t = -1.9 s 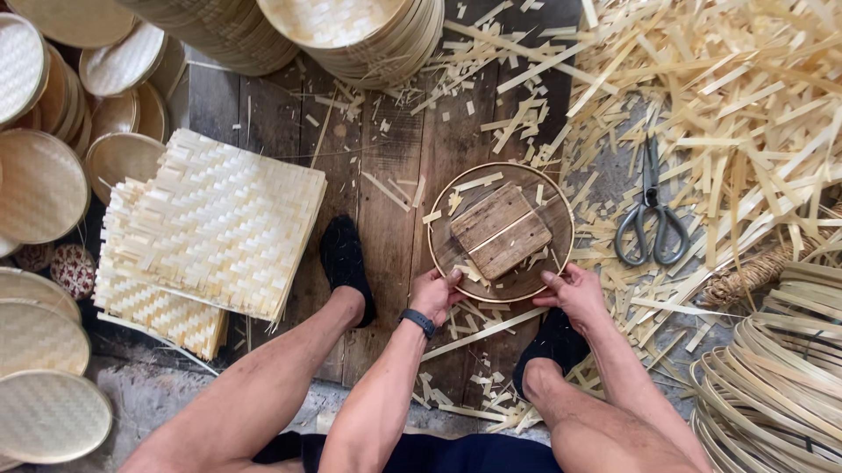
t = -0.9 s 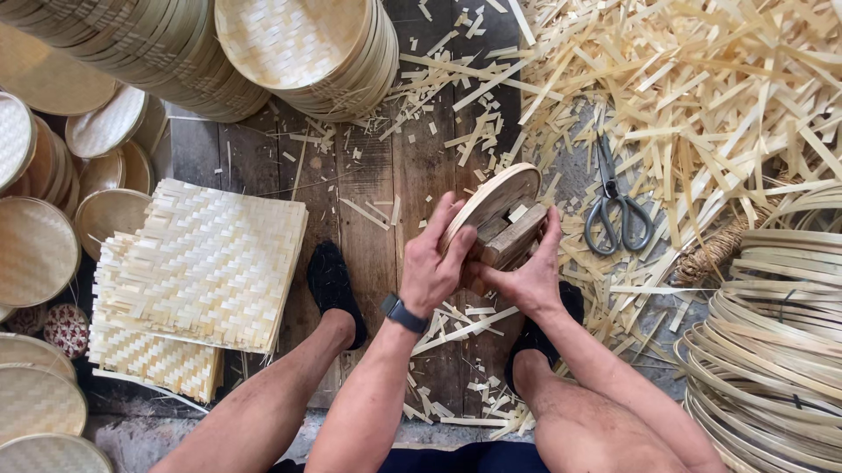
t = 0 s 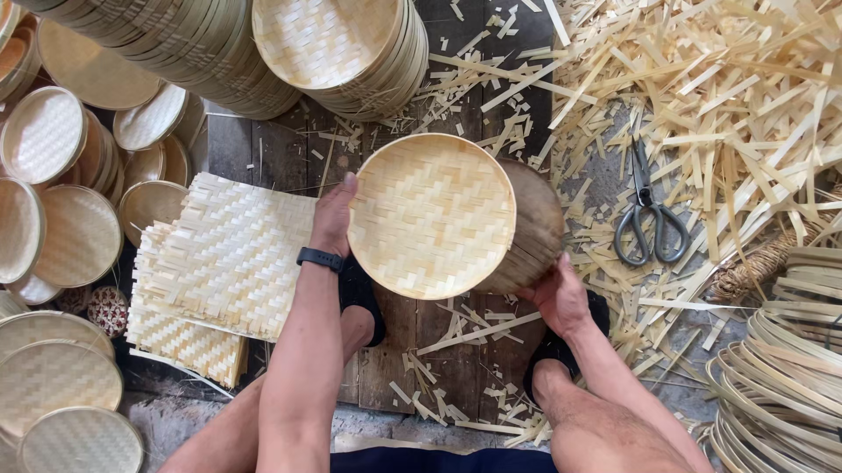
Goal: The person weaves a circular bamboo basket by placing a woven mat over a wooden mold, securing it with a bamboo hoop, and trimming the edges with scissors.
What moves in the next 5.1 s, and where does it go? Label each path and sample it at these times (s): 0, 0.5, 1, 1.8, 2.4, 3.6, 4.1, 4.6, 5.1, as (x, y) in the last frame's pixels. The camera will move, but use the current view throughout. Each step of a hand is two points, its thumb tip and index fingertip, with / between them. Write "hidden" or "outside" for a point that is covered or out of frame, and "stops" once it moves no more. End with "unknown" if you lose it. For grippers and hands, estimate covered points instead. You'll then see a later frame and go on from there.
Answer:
round woven bamboo basket: (432, 215) (478, 220) (511, 178) (309, 3) (333, 19) stops
round wooden mold with block handle: (526, 230) hidden hidden (483, 219) (483, 219) hidden hidden hidden hidden
square woven bamboo mat: (239, 255) (239, 255) (239, 255) (239, 255) (239, 255) (473, 213) (495, 216) (478, 211) (478, 196)
left hand: (350, 176)/(365, 181) (417, 175)/(414, 167) (464, 255)/(488, 237) (321, 83)/(339, 58) (334, 192)/(279, 159) (469, 302)/(497, 279) (430, 229)/(418, 222) (424, 231)/(416, 224) (382, 203)/(348, 199)
right hand: (560, 256)/(530, 249) (569, 287)/(576, 272) (568, 286)/(568, 278) (560, 281)/(561, 275) (563, 282)/(564, 276) (583, 261)/(566, 257) (561, 244)/(566, 237) (690, 293)/(702, 284) outside

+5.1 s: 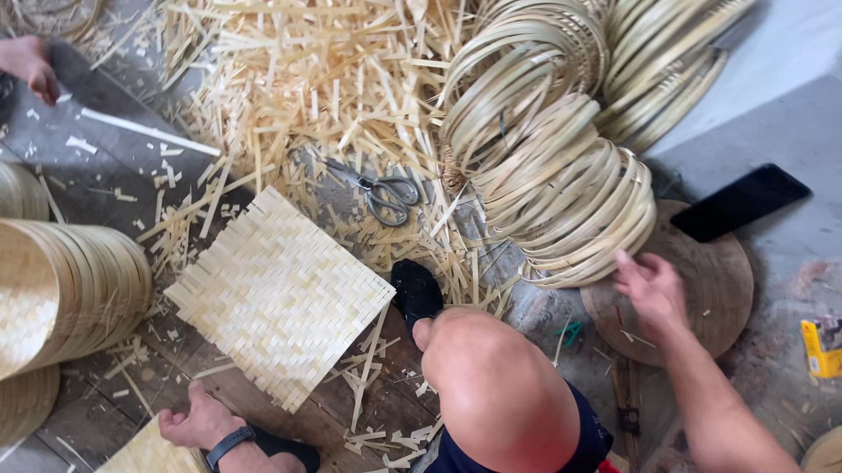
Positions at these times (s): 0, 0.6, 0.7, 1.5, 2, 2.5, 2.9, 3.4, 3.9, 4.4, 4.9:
bundle of bamboo hoops tied with green string: (579, 210) (585, 184) (593, 180) (607, 121) outside outside outside stops
small bunch of loose bamboo hoops: hidden hidden hidden (475, 207) (475, 207) (475, 207) (475, 207) (488, 189) outside outside outside
single bamboo hoop: hidden hidden hidden hidden hidden hidden hidden hidden hidden outside (221, 43)
left hand: (196, 382)/(165, 410) (197, 383)/(171, 403) (196, 383)/(171, 403) (208, 377)/(188, 390) (208, 383)/(187, 396) (215, 377)/(197, 387) (217, 371)/(198, 382) (215, 372)/(198, 383) (214, 387)/(198, 399) (191, 406)/(169, 426) (36, 276)/(47, 240)
right hand: (622, 257)/(640, 257) (558, 179)/(572, 164) (558, 175)/(575, 166) (510, 171)/(516, 149) outside (594, 40)/outside (470, 193)/(484, 192) (449, 194)/(448, 196) outside/(574, 7) outside (351, 163)/(333, 169)

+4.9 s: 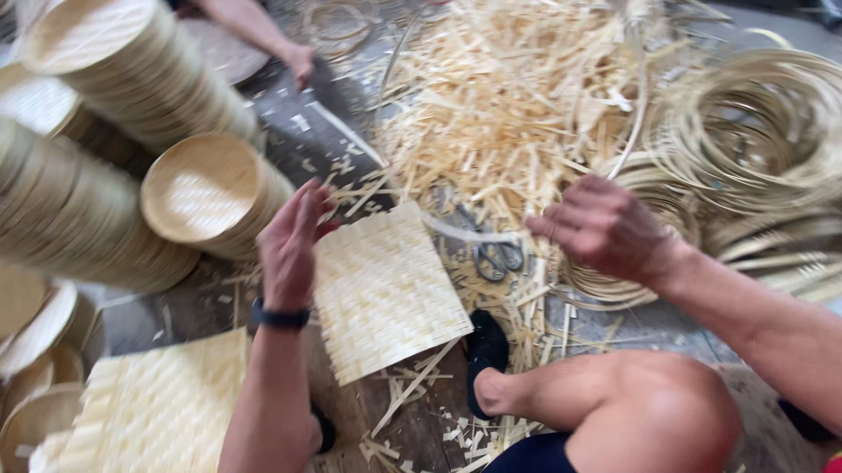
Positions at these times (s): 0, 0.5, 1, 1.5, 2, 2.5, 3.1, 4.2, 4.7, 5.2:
single bamboo hoop: (510, 118) (404, 284) (444, 382) (373, 261) (407, 303) (388, 288) (379, 289) (386, 303) stops
left hand: (309, 196)/(317, 180) (317, 257)/(340, 259) (320, 268)/(361, 325) (261, 285)/(292, 289) (310, 270)/(331, 289) (291, 277)/(303, 300) (290, 288)/(303, 308) (337, 329)/(330, 326) stops
right hand: (543, 224)/(529, 222) (404, 265)/(401, 217) (361, 321)/(367, 309) (437, 200)/(431, 217) (450, 218)/(449, 242) (457, 222)/(456, 253) (444, 231)/(438, 247) (435, 280)/(437, 272) stops

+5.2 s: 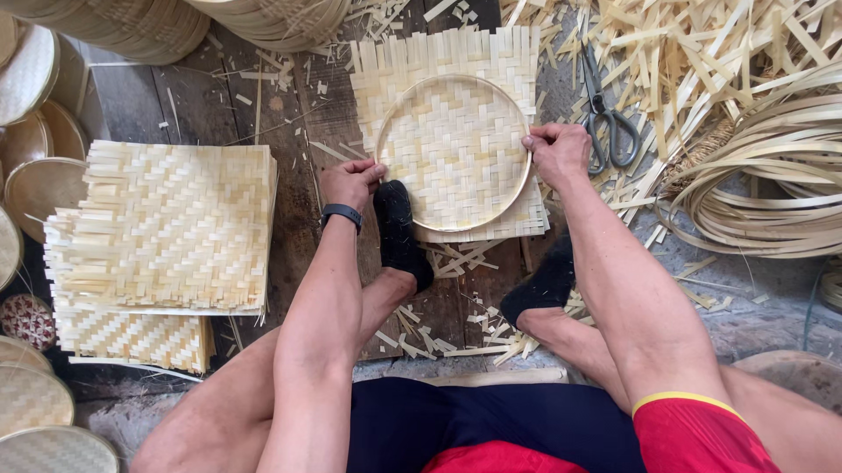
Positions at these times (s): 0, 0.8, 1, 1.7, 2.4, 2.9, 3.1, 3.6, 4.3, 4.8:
square woven bamboo mat: (450, 139) (459, 140) (465, 134) (463, 144) (454, 153) (453, 153) (452, 156) (432, 174) (450, 165) (467, 132)
single bamboo hoop: (454, 152) (466, 155) (469, 155) (463, 151) (454, 159) (455, 155) (454, 158) (432, 175) (449, 166) hidden
left hand: (382, 165)/(376, 162) (459, 88)/(455, 75) (463, 85)/(457, 82) (453, 68)/(455, 81) (450, 75)/(441, 94) (390, 99)/(384, 97) (385, 101)/(394, 126) (330, 123)/(356, 136) (370, 157)/(368, 161) (362, 132)/(370, 137)
right hand: (527, 141)/(532, 131) (425, 234)/(427, 183) (430, 225)/(430, 185) (472, 75)/(471, 75) (496, 76)/(499, 106) (391, 100)/(415, 106) (387, 101)/(414, 111) (491, 71)/(505, 90) (514, 171)/(520, 159) (563, 107)/(539, 112)

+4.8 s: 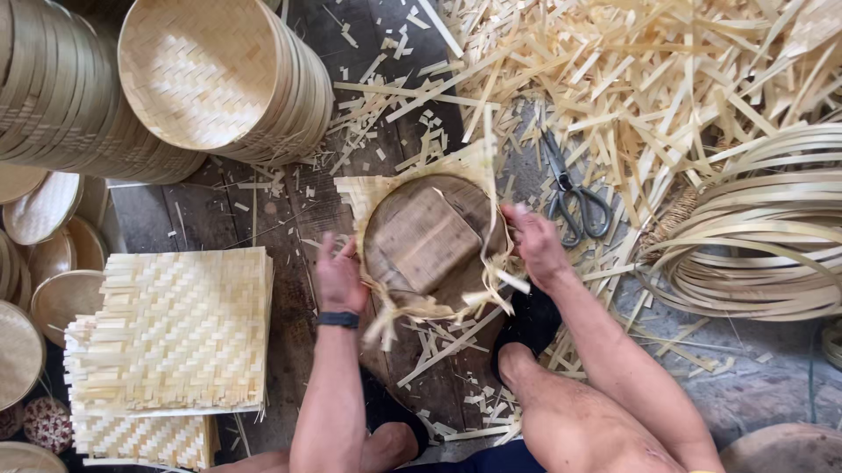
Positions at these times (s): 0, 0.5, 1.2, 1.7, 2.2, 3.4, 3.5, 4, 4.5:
round wooden mold with block handle: (432, 239) (429, 245) (418, 244) (425, 252) (422, 257) (426, 257) (430, 257) (430, 254) (434, 251)
square woven bamboo mat: (432, 231) (426, 238) (416, 240) (424, 249) (419, 253) (425, 255) (429, 255) stops
metal scissors: (566, 185) (563, 185) (552, 236) (514, 245) (531, 251) (510, 257) (515, 248) (515, 233) (529, 223)
left hand: (333, 237)/(346, 234) (465, 277)/(418, 205) (485, 250)/(463, 163) (477, 257)/(451, 218) (467, 267)/(406, 218) (473, 263)/(401, 224) (473, 253)/(403, 225) (470, 253)/(415, 218) (473, 275)/(442, 221)
right hand: (520, 207)/(503, 206) (566, 229)/(590, 207) (533, 259)/(539, 267) (493, 266)/(502, 268) (514, 269)/(535, 276) (521, 278)/(540, 268) (528, 270)/(548, 265) (523, 247)/(553, 246) (533, 235)/(559, 228)

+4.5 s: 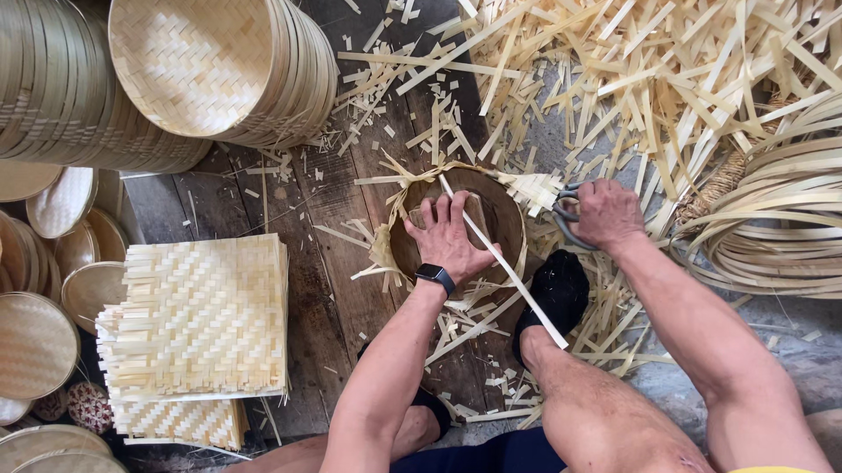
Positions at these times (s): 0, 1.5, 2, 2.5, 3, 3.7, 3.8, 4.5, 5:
round wooden mold with block handle: (455, 230) (458, 241) (457, 243) (448, 242) (453, 244) (459, 246) (459, 247) (458, 249) (457, 257)
square woven bamboo mat: (454, 230) (456, 241) (454, 243) (446, 242) (452, 241) (458, 244) (458, 245) (456, 246) (461, 253)
metal scissors: (558, 197) (539, 207) (539, 196) (535, 192) (527, 191) (526, 202) (532, 199) (517, 198) (608, 152)
long bamboo strip offcut: (503, 263) (503, 263) (503, 263) (503, 263) (503, 263) (503, 263) (503, 263) (503, 263) (429, 170)
left hand: (497, 254)/(464, 198) (493, 265)/(441, 200) (480, 282)/(460, 200) (499, 253)/(433, 203) (482, 286)/(475, 216) (507, 267)/(442, 203) (506, 271)/(446, 204) (488, 299)/(472, 211) (457, 179)/(418, 147)
right hand: (563, 210)/(592, 202) (569, 212)/(586, 215) (557, 201)/(586, 199) (549, 209)/(580, 193) (556, 205)/(572, 189) (542, 213)/(568, 208) (552, 207)/(576, 202) (549, 211)/(568, 193) (593, 193)/(636, 177)

